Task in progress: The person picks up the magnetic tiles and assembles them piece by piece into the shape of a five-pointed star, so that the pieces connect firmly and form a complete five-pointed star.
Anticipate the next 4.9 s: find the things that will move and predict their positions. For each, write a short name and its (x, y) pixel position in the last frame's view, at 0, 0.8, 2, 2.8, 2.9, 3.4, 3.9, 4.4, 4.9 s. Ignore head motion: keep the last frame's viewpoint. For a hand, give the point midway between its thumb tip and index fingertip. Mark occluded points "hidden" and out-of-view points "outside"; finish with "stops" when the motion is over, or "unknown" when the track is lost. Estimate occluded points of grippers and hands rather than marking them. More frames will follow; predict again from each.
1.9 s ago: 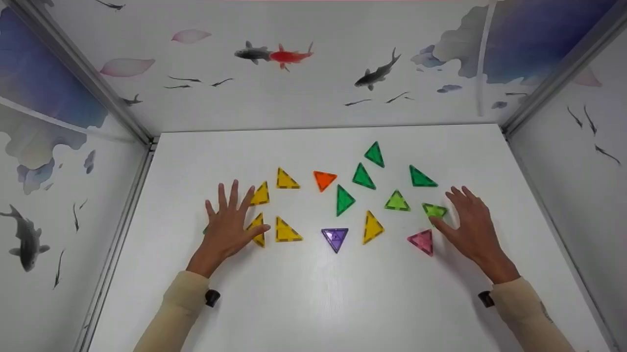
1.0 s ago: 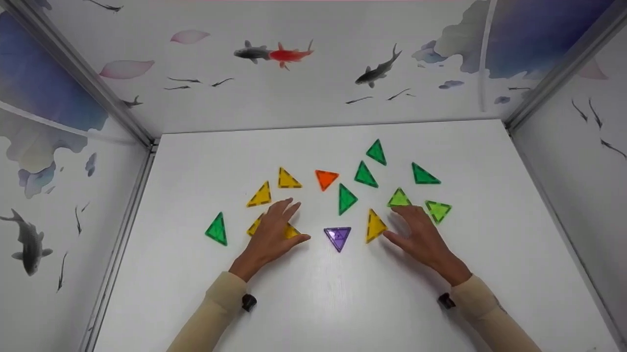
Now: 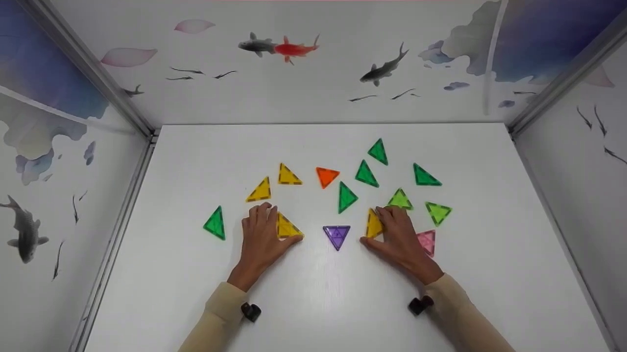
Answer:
yellow triangular magnetic tile: (287, 229) (289, 226) (306, 217) (306, 206) (310, 206) (320, 211) (329, 214) (313, 216) (297, 215)
yellow triangular magnetic tile: (373, 224) (372, 224) (375, 217) (368, 204) (364, 205) (345, 211) (341, 213) (324, 215) (308, 214)
left hand: (295, 222) (298, 223) (304, 212) (306, 197) (311, 195) (322, 199) (331, 202) (317, 203) (300, 204)
right hand: (372, 225) (373, 230) (378, 219) (376, 205) (372, 206) (352, 210) (348, 211) (333, 211) (318, 210)

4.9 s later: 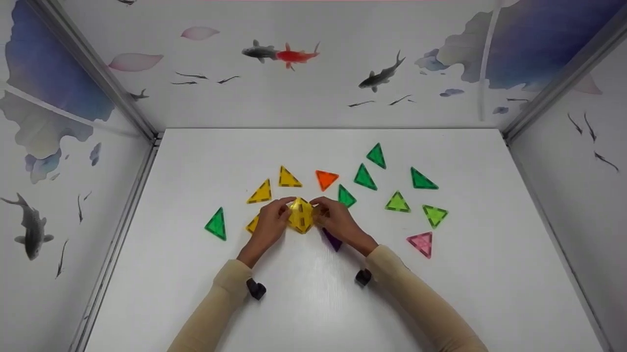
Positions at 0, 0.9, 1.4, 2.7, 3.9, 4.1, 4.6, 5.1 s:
orange triangular magnetic tile: (326, 179) (326, 179) (326, 179) (326, 179) (323, 181) (323, 183) (321, 188) (321, 209)
purple triangular magnetic tile: (333, 241) (333, 241) (333, 241) (335, 236) (338, 234) (341, 229) (351, 217) (354, 217)
left hand: (299, 205) (294, 210) (274, 219) (310, 198) (329, 183) (328, 186) (327, 190) (328, 212)
right hand: (316, 212) (320, 212) (337, 216) (342, 239) (344, 238) (347, 232) (360, 216) (366, 214)

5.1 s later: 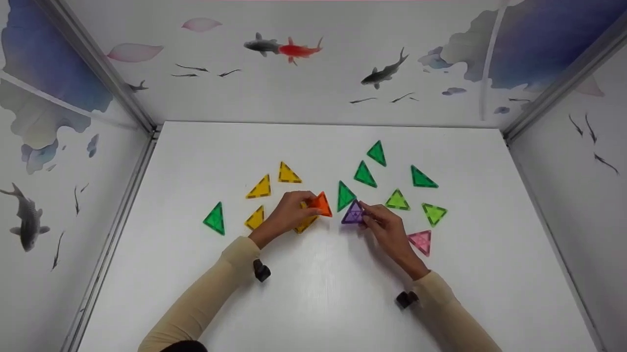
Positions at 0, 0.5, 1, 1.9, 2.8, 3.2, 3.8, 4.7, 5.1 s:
orange triangular magnetic tile: (321, 205) (333, 223) (339, 226) (347, 230) (352, 234) stops
purple triangular magnetic tile: (354, 214) (348, 223) (355, 227) (361, 231) (366, 232) stops
lime green triangular magnetic tile: (434, 213) (434, 213) (434, 213) (434, 213) (432, 212) (433, 213) (435, 212) (428, 208) (418, 204)
left hand: (328, 209) (337, 225) (346, 222) (354, 228) (389, 209) (400, 201) stops
right hand: (366, 211) (359, 218) (366, 222) (371, 225) (436, 217) (440, 216) (442, 215) (439, 207) (430, 203)

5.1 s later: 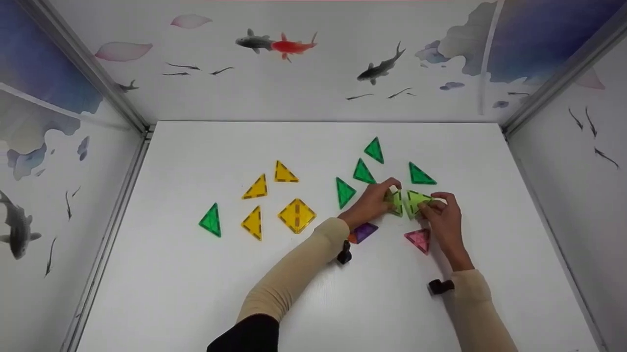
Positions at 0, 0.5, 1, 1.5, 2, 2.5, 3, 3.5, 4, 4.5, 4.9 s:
orange triangular magnetic tile: (353, 238) (353, 238) (353, 238) (353, 238) (353, 238) (353, 238) (346, 232) (367, 241) (386, 241) (392, 237) (391, 235)
purple triangular magnetic tile: (364, 232) (364, 232) (364, 232) (364, 232) (364, 232) (364, 232) (363, 230) (383, 240) (401, 238) (408, 237) (407, 236)
lime green triangular magnetic tile: (416, 201) (407, 202) (404, 206) stops
pink triangular magnetic tile: (419, 239) (419, 239) (419, 239) (419, 239) (418, 238) (419, 239) (422, 235) (416, 226) (415, 223) stops
left hand: (403, 198) (399, 197) (397, 200) (390, 192) (364, 179) (360, 205) (363, 230) (381, 238) (399, 235) stops
right hand: (429, 200) (418, 199) (415, 204) (422, 210) (424, 235) (423, 240) (428, 232) (429, 222) (427, 224) stops

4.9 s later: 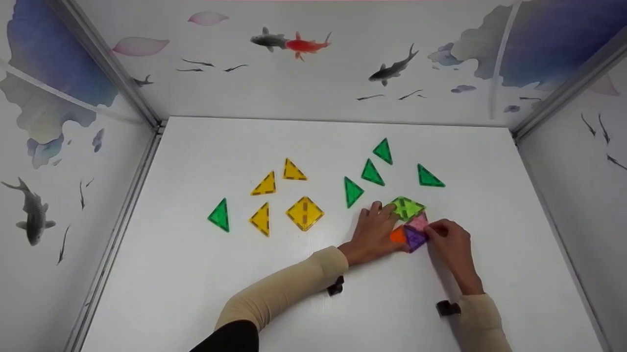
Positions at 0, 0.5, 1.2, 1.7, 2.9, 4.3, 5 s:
orange triangular magnetic tile: (399, 236) (386, 236) stops
purple triangular magnetic tile: (414, 238) (401, 238) stops
lime green triangular magnetic tile: (400, 206) (388, 208) (386, 209) stops
lime green triangular magnetic tile: (412, 208) (400, 210) stops
dark green triangular magnetic tile: (352, 192) (352, 192) (352, 192) (355, 190) (354, 189) (336, 186) (330, 195)
dark green triangular magnetic tile: (428, 177) (428, 177) (428, 177) (427, 178) (426, 179) (414, 189) (376, 197)
left hand: (408, 232) (397, 231) (391, 218) (359, 190) (364, 191) (339, 182) (334, 190)
right hand: (430, 228) (417, 228) (423, 218) (433, 186) (427, 182) (421, 184) (388, 192)

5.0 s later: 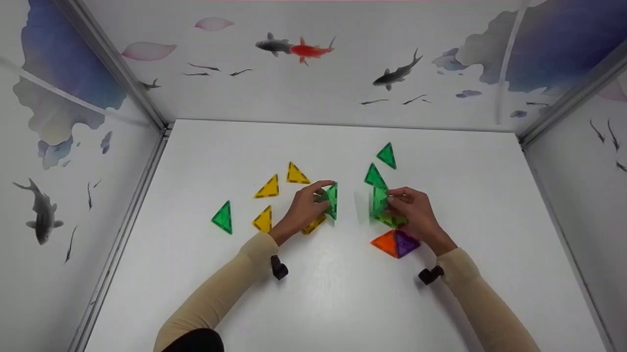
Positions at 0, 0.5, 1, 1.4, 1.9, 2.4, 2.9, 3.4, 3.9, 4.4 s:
dark green triangular magnetic tile: (379, 201) (360, 203) (353, 201) (350, 194) (347, 197) (352, 201) hidden hidden hidden hidden
dark green triangular magnetic tile: (387, 155) (387, 155) (387, 155) (387, 155) (387, 155) (385, 151) (386, 155) (394, 162) (397, 169) (403, 183)
left hand: (337, 194) (343, 197) (346, 195) (344, 187) (343, 191) (361, 183) (378, 177) (384, 178) stops
right hand: (391, 197) (372, 202) (364, 199) (360, 191) (359, 194) (384, 165) (390, 159) (394, 170) (402, 171) (415, 176)

